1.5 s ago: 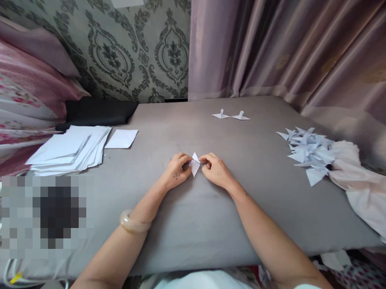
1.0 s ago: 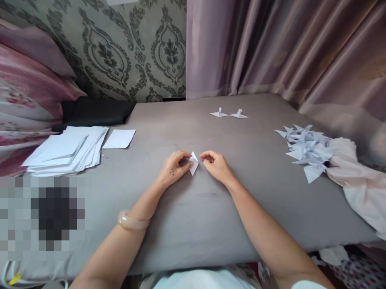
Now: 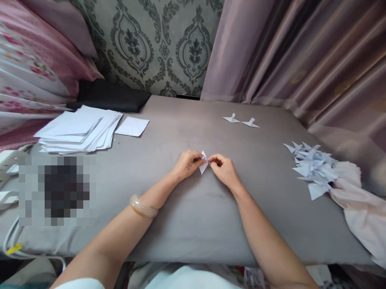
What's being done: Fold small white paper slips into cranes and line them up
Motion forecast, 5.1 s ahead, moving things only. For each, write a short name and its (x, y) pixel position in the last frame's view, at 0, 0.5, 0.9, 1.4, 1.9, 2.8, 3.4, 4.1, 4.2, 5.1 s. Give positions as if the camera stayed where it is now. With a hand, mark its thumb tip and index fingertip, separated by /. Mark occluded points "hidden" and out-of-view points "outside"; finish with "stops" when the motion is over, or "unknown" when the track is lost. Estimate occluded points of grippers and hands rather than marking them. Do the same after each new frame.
right hand: (212, 163)/(208, 161) (207, 155)/(205, 161) (207, 156)/(205, 161) (208, 157)/(205, 160) (207, 158)/(205, 161) (206, 158)/(206, 162) (206, 160)/(208, 162) (212, 158)/(210, 159) (210, 161)/(207, 158) (210, 162)/(208, 162)

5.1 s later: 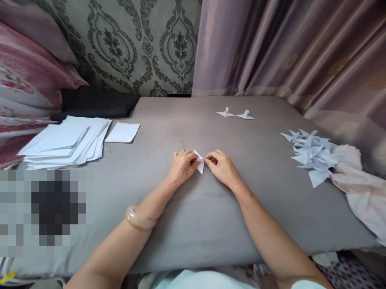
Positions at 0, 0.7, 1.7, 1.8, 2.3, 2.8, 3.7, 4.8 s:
white paper crane: (200, 162) (195, 156) (197, 160) stops
left hand: (199, 161)/(197, 162) (196, 159)/(192, 152) (196, 159)/(197, 158) (196, 158)/(197, 158) (196, 158)/(198, 158) stops
right hand: (206, 161)/(205, 162) (203, 160)/(198, 159) (202, 159)/(200, 158) (204, 159)/(201, 157) (202, 160)/(200, 159) (197, 154)/(198, 160) (197, 154)/(198, 159) (200, 156)/(202, 161)

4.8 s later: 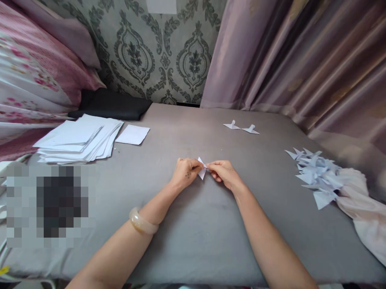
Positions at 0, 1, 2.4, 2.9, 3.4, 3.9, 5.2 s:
white paper crane: (202, 169) (203, 170) (197, 160) (195, 159) (200, 134) (218, 123) (214, 122)
left hand: (203, 166)/(205, 169) (205, 168)/(205, 168) (195, 160)/(194, 164) (195, 160)/(193, 164) (196, 133)/(194, 135) (217, 123)/(213, 124) (197, 124)/(193, 126)
right hand: (206, 165)/(208, 170) (208, 166)/(206, 168) (209, 163)/(206, 156) (209, 165)/(204, 161) (209, 166)/(203, 162) stops

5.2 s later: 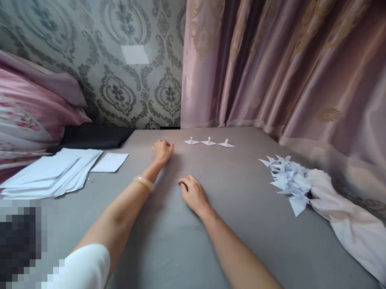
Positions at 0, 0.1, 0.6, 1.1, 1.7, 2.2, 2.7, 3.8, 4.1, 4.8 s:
small white paper slip: (110, 162) (110, 162) (110, 162) (115, 158) (115, 158) (115, 159) (113, 161) (175, 191) (175, 190) (177, 186)
left hand: (173, 144)/(170, 147) (159, 147)/(157, 150) (91, 157)/(96, 156) (122, 165)/(112, 159) (121, 165)/(111, 159) (113, 159)/(111, 160) (106, 161)/(110, 161) (176, 212)/(174, 192) (166, 200)/(170, 199) (167, 187)/(162, 194)
right hand: (183, 184)/(176, 183) (183, 185)/(177, 184) (180, 186)/(175, 184) (178, 186)/(177, 184) (178, 186)/(176, 184) (179, 186)/(176, 185) (180, 186)/(175, 185) (187, 194)/(183, 195) (180, 198)/(184, 199) (187, 187)/(191, 193)

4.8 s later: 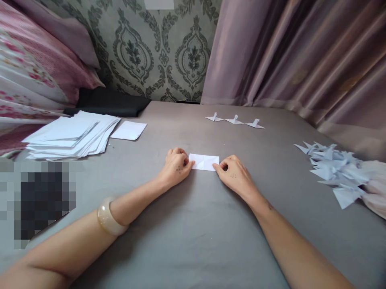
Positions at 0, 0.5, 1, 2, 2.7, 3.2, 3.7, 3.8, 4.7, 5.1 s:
small white paper slip: (204, 162) (204, 163) (202, 162) (211, 159) (207, 172) (207, 173) (209, 166) stops
left hand: (194, 162)/(188, 169) (193, 163)/(196, 161) (187, 181)/(191, 184) (204, 164)/(203, 166) (193, 174)/(205, 173) (195, 175)/(205, 173) (199, 171)/(203, 174) (200, 172)/(203, 174) (202, 167)/(199, 168) (203, 169)/(206, 173)
right hand: (215, 164)/(220, 172) (217, 166)/(218, 167) (213, 177)/(202, 173) (224, 155)/(220, 154) (211, 167)/(209, 169) (219, 178)/(210, 176) (215, 175)/(214, 177) (215, 169)/(214, 175) (212, 165)/(217, 174) (212, 167)/(218, 172)

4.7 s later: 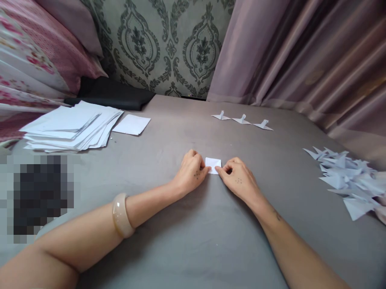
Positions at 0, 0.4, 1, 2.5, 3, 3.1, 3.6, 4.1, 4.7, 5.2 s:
left hand: (208, 168)/(204, 168) (209, 170)/(212, 175) (203, 179)/(210, 172) (206, 164)/(203, 168) (204, 164)/(201, 169) (205, 165)/(201, 169) (205, 165)/(199, 169) (204, 165)/(197, 167) (203, 165)/(197, 165) (198, 166)/(196, 167)
right hand: (218, 167)/(223, 175) (218, 168)/(224, 174) (218, 169)/(209, 163) (217, 166)/(217, 172) (216, 166)/(219, 172) (217, 166)/(219, 171) (218, 166)/(219, 172) (220, 167)/(221, 172) (217, 175)/(208, 172) (208, 178)/(203, 170)

